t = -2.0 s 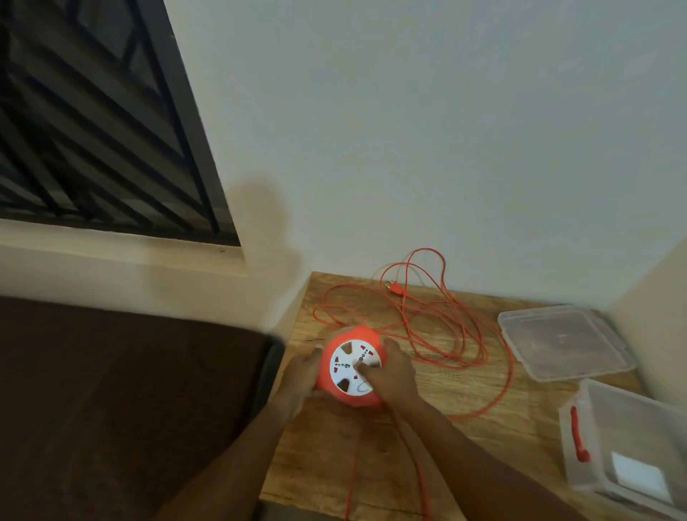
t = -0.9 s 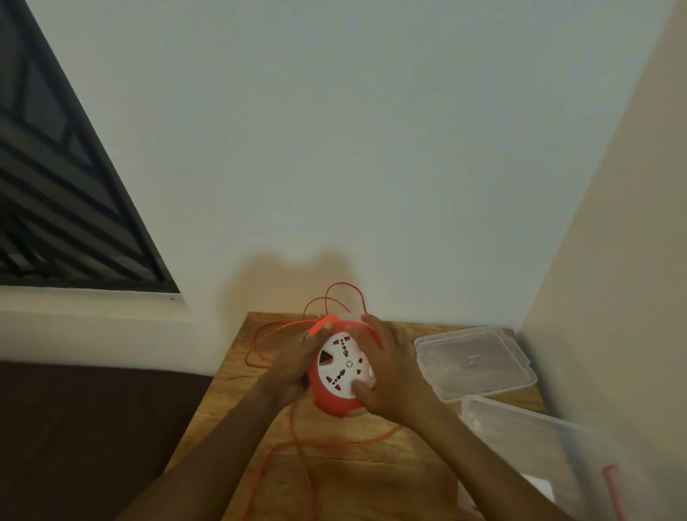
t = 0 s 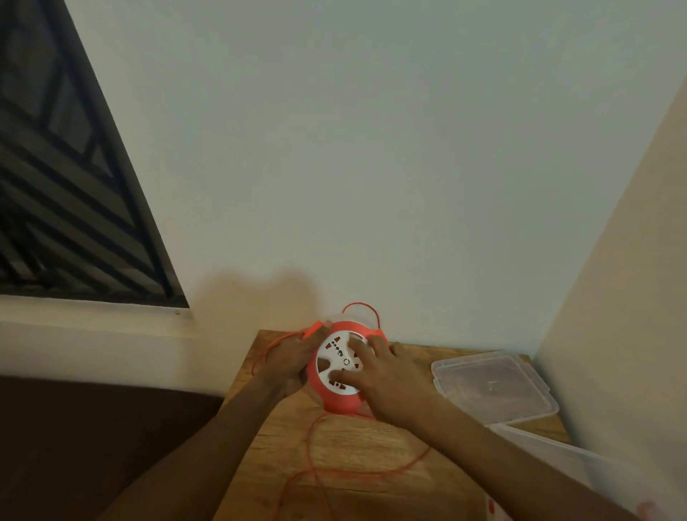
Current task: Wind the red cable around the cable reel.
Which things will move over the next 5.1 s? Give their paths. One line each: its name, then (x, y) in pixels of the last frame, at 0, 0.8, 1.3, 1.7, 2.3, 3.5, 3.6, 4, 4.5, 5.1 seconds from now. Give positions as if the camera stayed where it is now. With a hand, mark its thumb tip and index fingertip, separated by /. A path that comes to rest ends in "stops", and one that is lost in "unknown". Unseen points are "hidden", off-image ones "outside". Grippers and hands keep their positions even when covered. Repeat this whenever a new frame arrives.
red and white cable reel: (345, 364) (359, 368) (344, 345) (336, 324) (345, 338) (343, 352) (343, 352) (345, 334) (334, 341) (335, 356)
left hand: (330, 326)/(340, 337) (344, 335)/(349, 344) (328, 306)/(334, 319) (323, 280)/(329, 296) (333, 298)/(338, 311) (343, 308)/(346, 323) (342, 308)/(345, 323) (330, 298)/(333, 310) (326, 299)/(329, 315) (335, 311)/(336, 328)
right hand: (363, 395)/(332, 369) (345, 364)/(367, 340) (366, 369)/(336, 357) (351, 342)/(322, 329) (343, 364)/(324, 318) (360, 366)/(331, 366) (358, 364)/(331, 356) (333, 352)/(328, 308) (362, 360)/(336, 352) (341, 362)/(313, 354)

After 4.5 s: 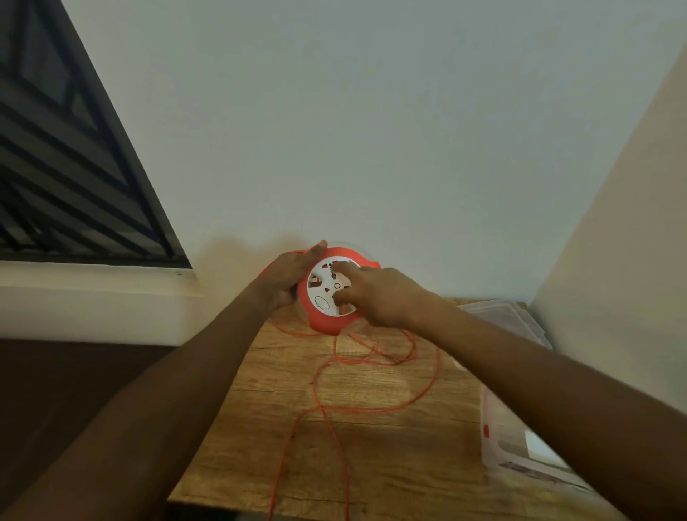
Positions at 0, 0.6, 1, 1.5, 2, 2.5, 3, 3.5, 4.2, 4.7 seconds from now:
red and white cable reel: (337, 287) (339, 301) (345, 265) (337, 237) (344, 192) (335, 206) (343, 216) (344, 209) (332, 225) (345, 218)
left hand: (328, 246)/(331, 264) (337, 257)/(338, 276) (331, 221)/(335, 237) (329, 190)/(333, 204) (320, 149)/(325, 163) (316, 153)/(322, 171) (329, 161)/(331, 176) (322, 165)/(330, 186) (320, 173)/(321, 190) (322, 167)/(329, 185)
right hand: (365, 303)/(339, 297) (345, 305)/(317, 299) (331, 272)/(335, 235) (359, 256)/(316, 240) (325, 201)/(336, 159) (363, 225)/(326, 210) (352, 234)/(340, 216) (334, 207)/(349, 181) (359, 244)/(312, 218) (339, 239)/(322, 191)

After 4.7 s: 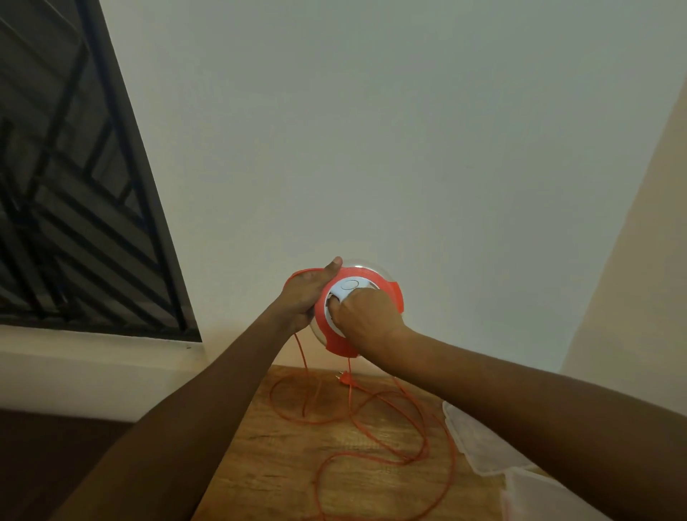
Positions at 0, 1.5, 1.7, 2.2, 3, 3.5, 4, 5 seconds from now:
red and white cable reel: (355, 307) (331, 333) (341, 341) (341, 366) (348, 389) (343, 390) (343, 390) (350, 379)
left hand: (336, 262)/(341, 275) (332, 283)/(334, 300) (330, 297)/(337, 309) (333, 315)/(338, 330) (339, 338)/(340, 362) (333, 337)/(336, 358) (337, 338)/(339, 357) (332, 329)/(335, 355)
right hand: (349, 329)/(335, 283) (356, 353)/(315, 336) (348, 366)/(319, 329) (357, 389)/(332, 375) (326, 393)/(348, 356) (362, 414)/(334, 408) (361, 412)/(316, 390) (341, 403)/(354, 364)

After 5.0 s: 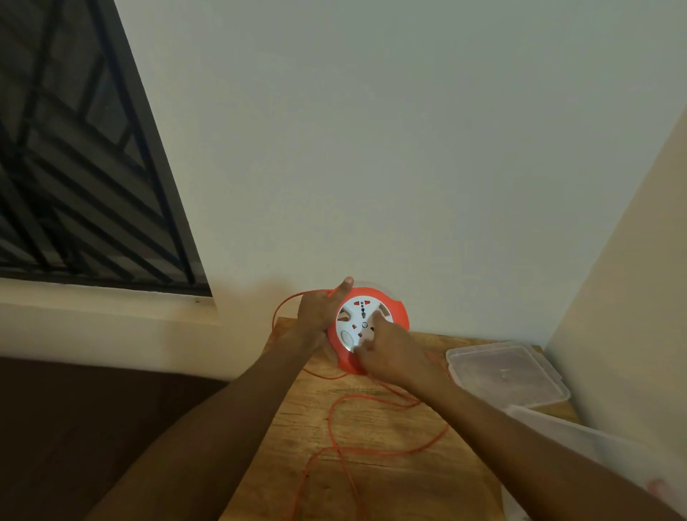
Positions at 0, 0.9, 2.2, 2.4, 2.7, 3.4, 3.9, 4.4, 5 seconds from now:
red and white cable reel: (366, 325) (354, 329) (334, 346) (337, 350) (338, 352) (343, 321) (344, 319) (343, 309) (345, 297)
left hand: (348, 279)/(349, 304) (349, 278)/(349, 300) (331, 298)/(331, 318) (336, 302)/(336, 321) (340, 304)/(342, 321) (326, 277)/(330, 299) (340, 272)/(342, 289) (332, 263)/(338, 278) (320, 256)/(324, 285)
right hand: (359, 346)/(370, 312) (363, 340)/(334, 331) (361, 361)/(325, 350) (359, 372)/(314, 342) (358, 369)/(320, 341) (332, 352)/(338, 318) (367, 340)/(329, 323) (344, 324)/(325, 287) (339, 303)/(337, 297)

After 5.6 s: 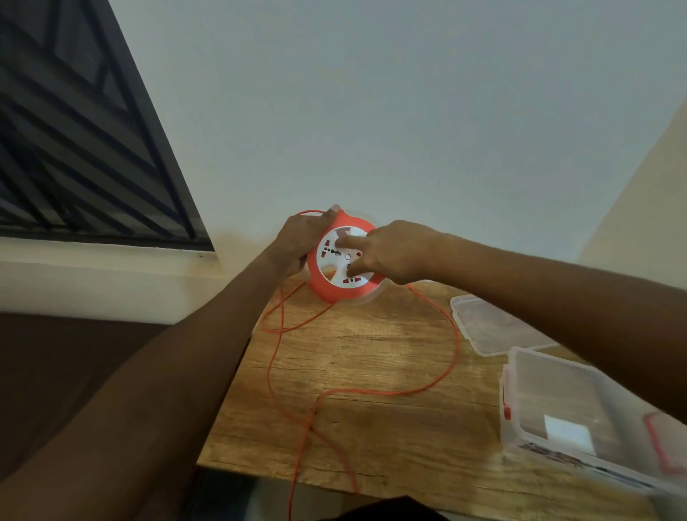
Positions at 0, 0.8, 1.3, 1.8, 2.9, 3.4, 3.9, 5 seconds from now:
red and white cable reel: (347, 257) (361, 263) (367, 263) (367, 258) (374, 250) (365, 263) (363, 268) (369, 260)
red cable: (354, 391) (354, 391) (335, 406) (335, 394) (348, 406) (350, 417) (344, 433) (329, 370)
left hand: (338, 207)/(339, 224) (356, 210)/(358, 228) (352, 215)/(348, 245) (360, 207)/(361, 232) (355, 208)/(359, 230) (356, 216)/(356, 242) (357, 218)/(358, 240) (356, 213)/(359, 236)
right hand: (384, 271)/(345, 268) (378, 280)/(342, 261) (352, 281)/(366, 253) (393, 271)/(363, 274) (358, 249)/(372, 223) (391, 275)/(356, 269) (378, 280)/(339, 260) (397, 274)/(357, 269)

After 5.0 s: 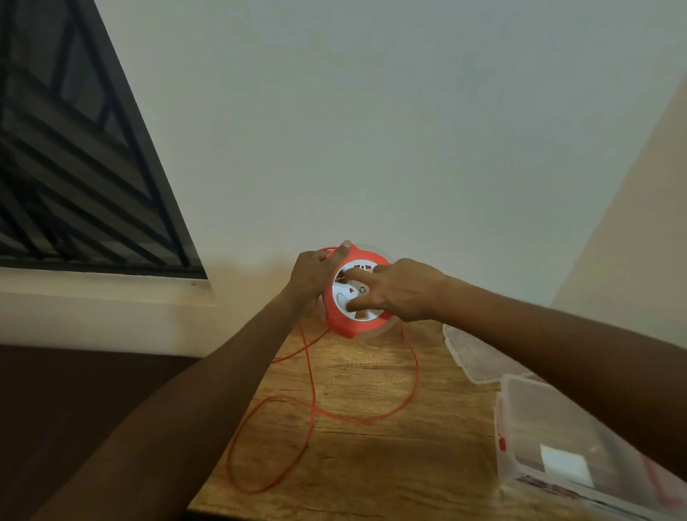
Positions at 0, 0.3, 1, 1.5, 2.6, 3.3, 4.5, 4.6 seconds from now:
red and white cable reel: (361, 290) (366, 296) (366, 279) (362, 291) (359, 276) (367, 296) (371, 277) (369, 275)
red cable: (318, 409) (316, 408) (335, 382) (333, 386) (336, 414) (339, 421) (347, 380) (347, 379)
left hand: (348, 244)/(350, 266) (359, 248)/(355, 274) (346, 232)/(342, 260) (351, 243)/(353, 266) (336, 230)/(340, 255) (361, 245)/(361, 263) (346, 233)/(351, 256) (342, 234)/(349, 255)
right hand: (388, 304)/(349, 299) (390, 308)/(358, 313) (348, 283)/(356, 249) (387, 301)/(358, 302) (339, 289)/(360, 252) (399, 305)/(375, 312) (360, 294)/(375, 265) (369, 295)/(376, 274)

